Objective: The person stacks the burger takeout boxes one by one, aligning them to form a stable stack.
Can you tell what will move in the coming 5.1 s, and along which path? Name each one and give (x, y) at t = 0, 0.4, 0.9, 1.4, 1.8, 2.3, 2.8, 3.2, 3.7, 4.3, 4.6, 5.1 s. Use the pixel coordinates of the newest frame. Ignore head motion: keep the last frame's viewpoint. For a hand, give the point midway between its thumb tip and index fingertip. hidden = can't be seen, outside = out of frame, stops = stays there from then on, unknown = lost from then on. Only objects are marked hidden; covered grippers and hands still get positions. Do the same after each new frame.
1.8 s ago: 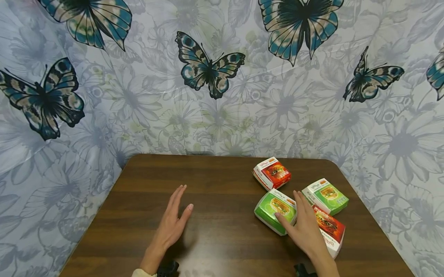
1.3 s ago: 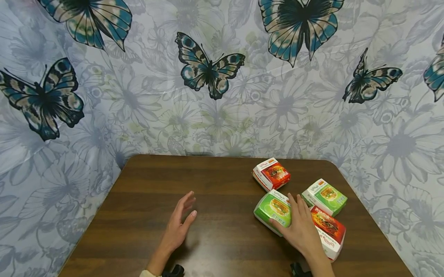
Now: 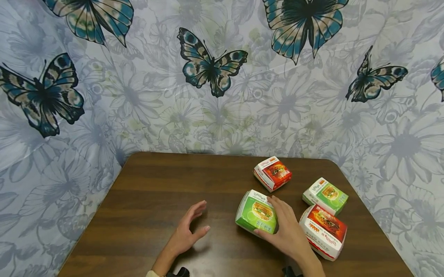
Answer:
green and white burger box: (257, 214) (246, 221) (235, 229) (233, 233) (233, 232) (233, 231) (232, 230) (232, 230) (232, 230) (232, 230) (232, 230) hidden
red and white burger box: (323, 232) (323, 232) (323, 232) (323, 232) (323, 232) (323, 232) (323, 232) (319, 228) (314, 227) (287, 216) (269, 216) (248, 219)
left hand: (207, 216) (211, 221) (216, 228) (220, 232) (220, 231) unknown
right hand: (261, 215) (248, 224) (237, 232) (235, 233) (260, 223) (303, 218) (327, 225) (327, 231) (322, 228) (292, 218) (271, 218) (249, 221)

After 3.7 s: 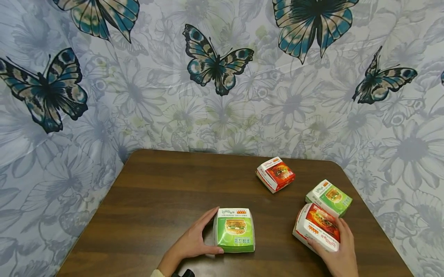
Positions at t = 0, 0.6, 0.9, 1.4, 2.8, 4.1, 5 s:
red and white burger box: (317, 229) (291, 218) (272, 217) (250, 220) (235, 223) stops
right hand: (325, 231) (296, 220) (274, 220) (252, 223) (256, 223) (339, 205) (336, 205)

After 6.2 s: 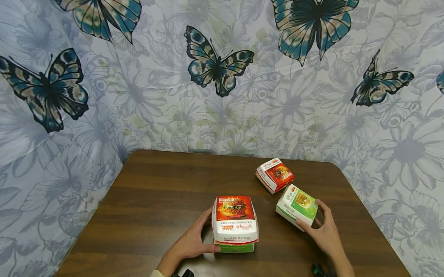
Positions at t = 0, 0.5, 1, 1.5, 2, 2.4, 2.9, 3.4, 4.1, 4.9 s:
green and white burger box: (297, 208) (283, 198) (249, 202) (240, 209) stops
left hand: (218, 228) (218, 227) (218, 227) (218, 228) (218, 228) (215, 228) (209, 219) (213, 207) (217, 200) (221, 202)
right hand: (310, 211) (297, 204) (263, 210) (252, 214) (257, 209) (278, 189) (286, 184) (286, 184) (286, 181) (290, 182)

